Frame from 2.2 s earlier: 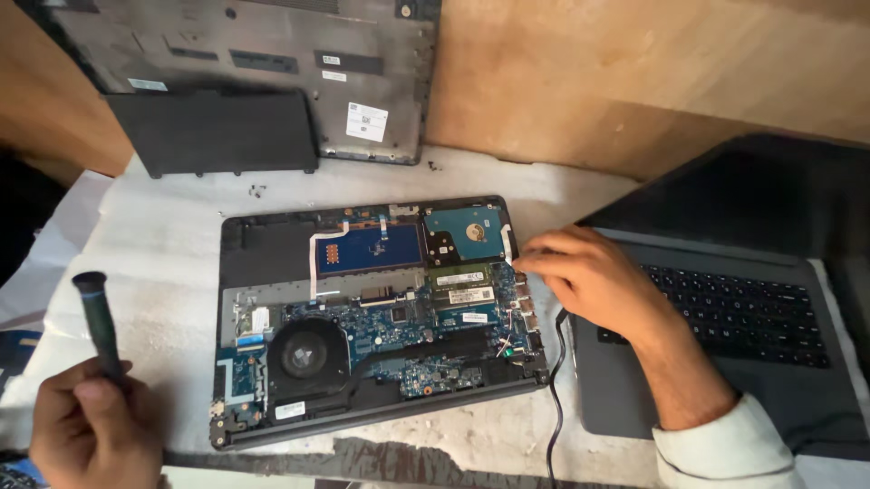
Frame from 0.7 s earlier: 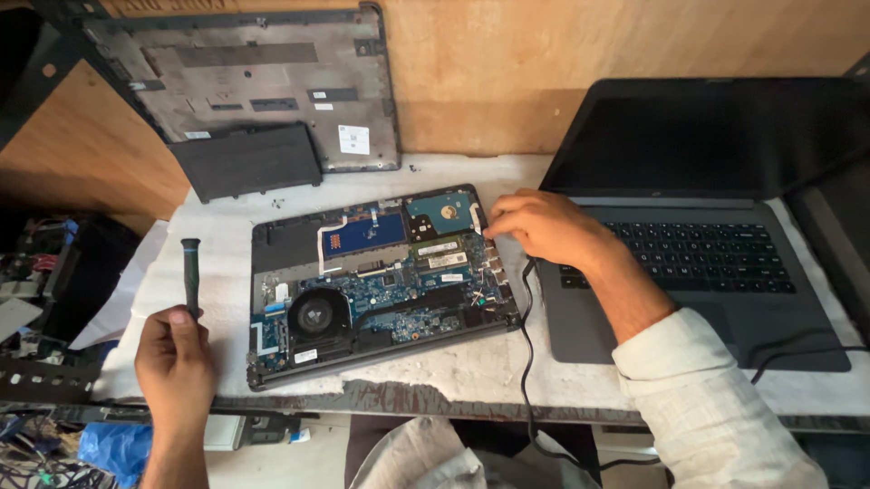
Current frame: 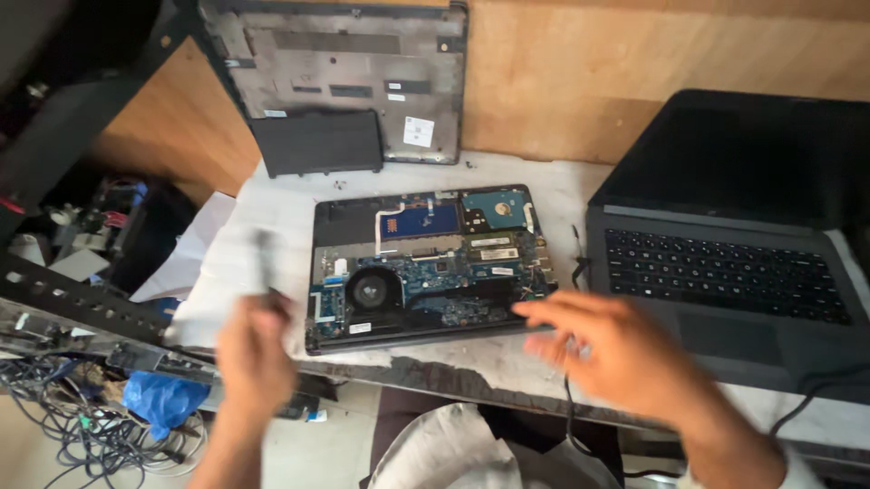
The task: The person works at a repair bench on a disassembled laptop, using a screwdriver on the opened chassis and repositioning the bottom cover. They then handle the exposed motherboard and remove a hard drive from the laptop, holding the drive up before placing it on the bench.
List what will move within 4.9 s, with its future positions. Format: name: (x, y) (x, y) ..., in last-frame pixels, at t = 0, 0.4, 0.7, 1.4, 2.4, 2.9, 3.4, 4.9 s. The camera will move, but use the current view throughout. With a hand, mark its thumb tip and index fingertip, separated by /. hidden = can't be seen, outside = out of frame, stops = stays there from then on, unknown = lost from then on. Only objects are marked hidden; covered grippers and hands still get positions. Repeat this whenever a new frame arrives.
green-handled screwdriver: (266, 283) (546, 385) (591, 351) (562, 322) (479, 361) outside outside (802, 454)
laptop with exposed motherboard: (427, 269) (427, 269) (427, 269) (434, 274) (317, 293) stops
black power cable: (568, 387) (568, 387) (568, 387) (568, 387) (542, 331) (743, 483) outside outside
thin metal pry tool: (578, 242) (578, 242) (578, 242) (578, 242) (578, 242) (578, 242) (578, 242) (522, 182)
left hand: (271, 307)/(281, 302) (430, 428)/(420, 402) (314, 377)/(264, 307) (325, 391)/(244, 329) (233, 382)/(142, 327) (405, 405)/(384, 329) (611, 450)/(625, 374) (494, 177)/(496, 173)
right hand: (527, 348)/(525, 300) (537, 378)/(515, 382) (537, 362)/(573, 334) (515, 350)/(550, 324) (466, 379)/(491, 362) outside outside (782, 433)/(809, 420)

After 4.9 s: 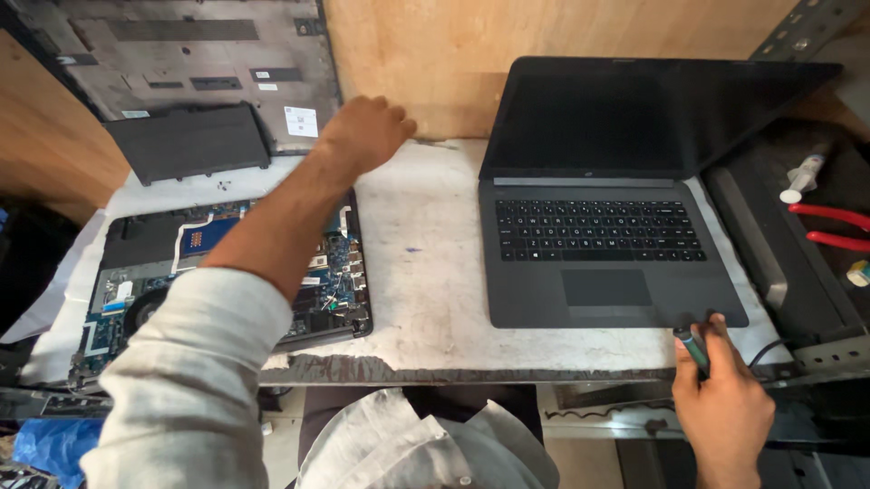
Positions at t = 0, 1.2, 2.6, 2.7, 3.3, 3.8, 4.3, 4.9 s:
green-handled screwdriver: (701, 359) (818, 366) hidden hidden (730, 122) (644, 132) (661, 136) (632, 163)
intact dark grey HP laptop: (604, 231) (619, 245) (639, 237) (668, 236) (528, 209) (517, 216) (526, 221) (525, 235)
thin metal pry tool: (424, 141) (405, 168) (405, 168) (405, 168) hidden hidden hidden hidden
left hand: (394, 140)/(398, 136) (563, 307)/(565, 299) (527, 274)/(541, 245) (523, 252)/(524, 231) (442, 64)/(437, 81) (449, 98)/(434, 118) (465, 119)/(437, 137) (462, 152)/(430, 149)
right hand: (683, 343)/(704, 327) (834, 338)/(811, 311) (833, 247)/(810, 253) (851, 228)/(833, 228) (696, 126)/(709, 143) (623, 140)/(624, 138) (642, 149)/(643, 144) (619, 173)/(621, 179)

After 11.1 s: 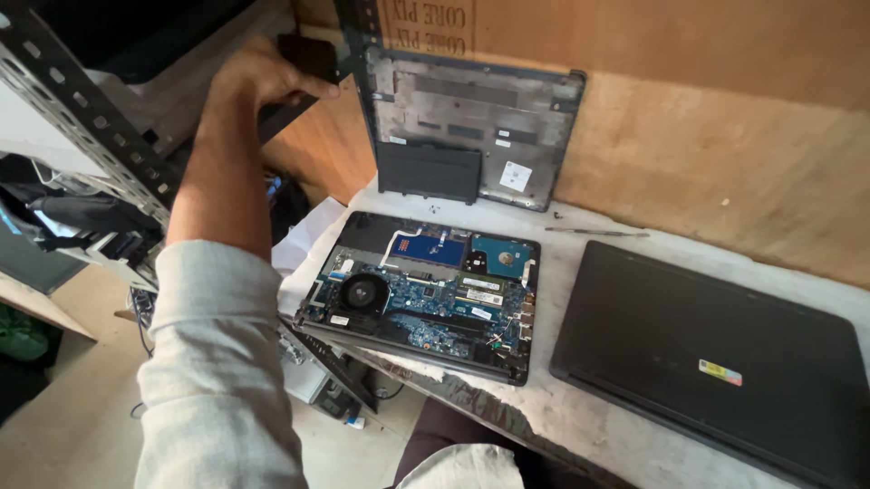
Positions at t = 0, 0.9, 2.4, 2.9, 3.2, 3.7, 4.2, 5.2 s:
right hand: (779, 432)/(804, 432) outside outside outside outside outside outside outside

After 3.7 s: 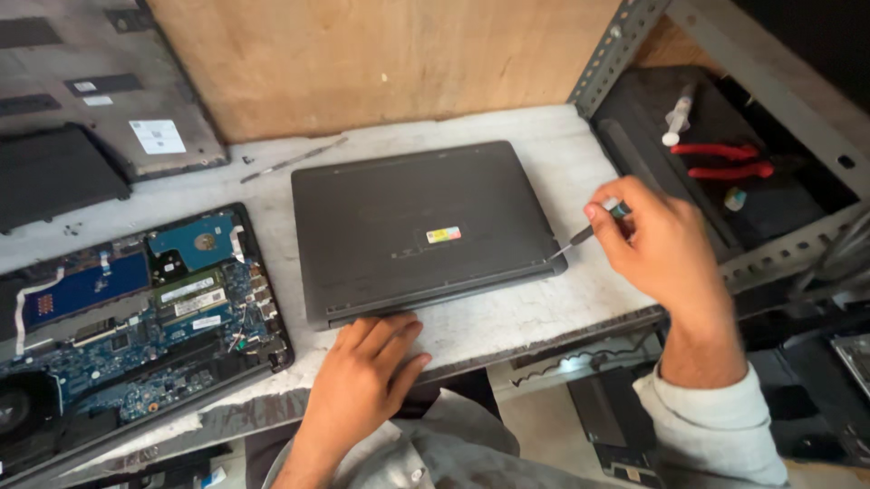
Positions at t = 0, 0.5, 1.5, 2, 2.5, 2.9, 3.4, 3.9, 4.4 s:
green-handled screwdriver: (587, 231) (596, 225) (604, 214) (549, 244) (453, 252) (386, 287) (367, 279) (357, 271) (379, 267)
left hand: (421, 358)/(412, 329) (391, 325)/(342, 279) (351, 319)/(347, 302) (371, 311)/(356, 286) (305, 279)/(317, 261) (264, 230)/(273, 223) (291, 228)/(286, 225) (351, 297)/(349, 222) (393, 285)/(373, 249)
right hand: (585, 227)/(592, 195) (583, 231)/(604, 200) (602, 214)/(627, 178) (551, 248)/(585, 207) (452, 261)/(477, 214) (386, 292)/(381, 253) (359, 287)/(356, 253) (358, 286)/(347, 270) (381, 275)/(368, 259)

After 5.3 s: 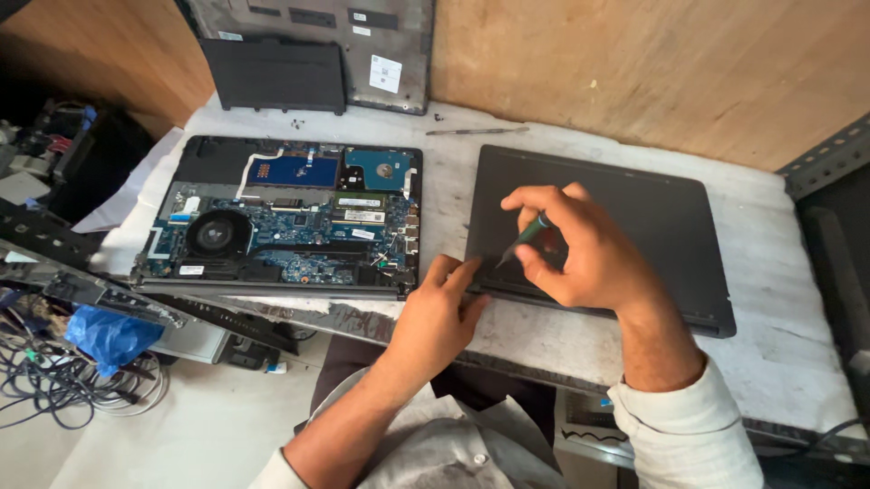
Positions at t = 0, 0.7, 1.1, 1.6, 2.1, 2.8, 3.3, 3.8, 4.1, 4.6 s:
green-handled screwdriver: (522, 240) (525, 243) (615, 175) (732, 144) (722, 156) (702, 126) (716, 196) (688, 233) (687, 236) (686, 249)
left hand: (488, 302)/(478, 263) (485, 291)/(478, 270) (448, 228)/(456, 220) (450, 206)/(450, 211) (528, 223)/(526, 220) (556, 257)/(552, 226) (571, 282)/(572, 221) (576, 281)/(576, 221) (573, 271)/(577, 223) (552, 184)/(544, 189)
right hand: (513, 249)/(512, 206) (537, 247)/(530, 194) (611, 176)/(655, 136) (734, 143)/(790, 112) (728, 154)/(765, 115) (689, 134)/(742, 80) (717, 190)/(739, 134) (688, 241)/(702, 203) (685, 245)/(698, 208) (685, 255)/(691, 237)

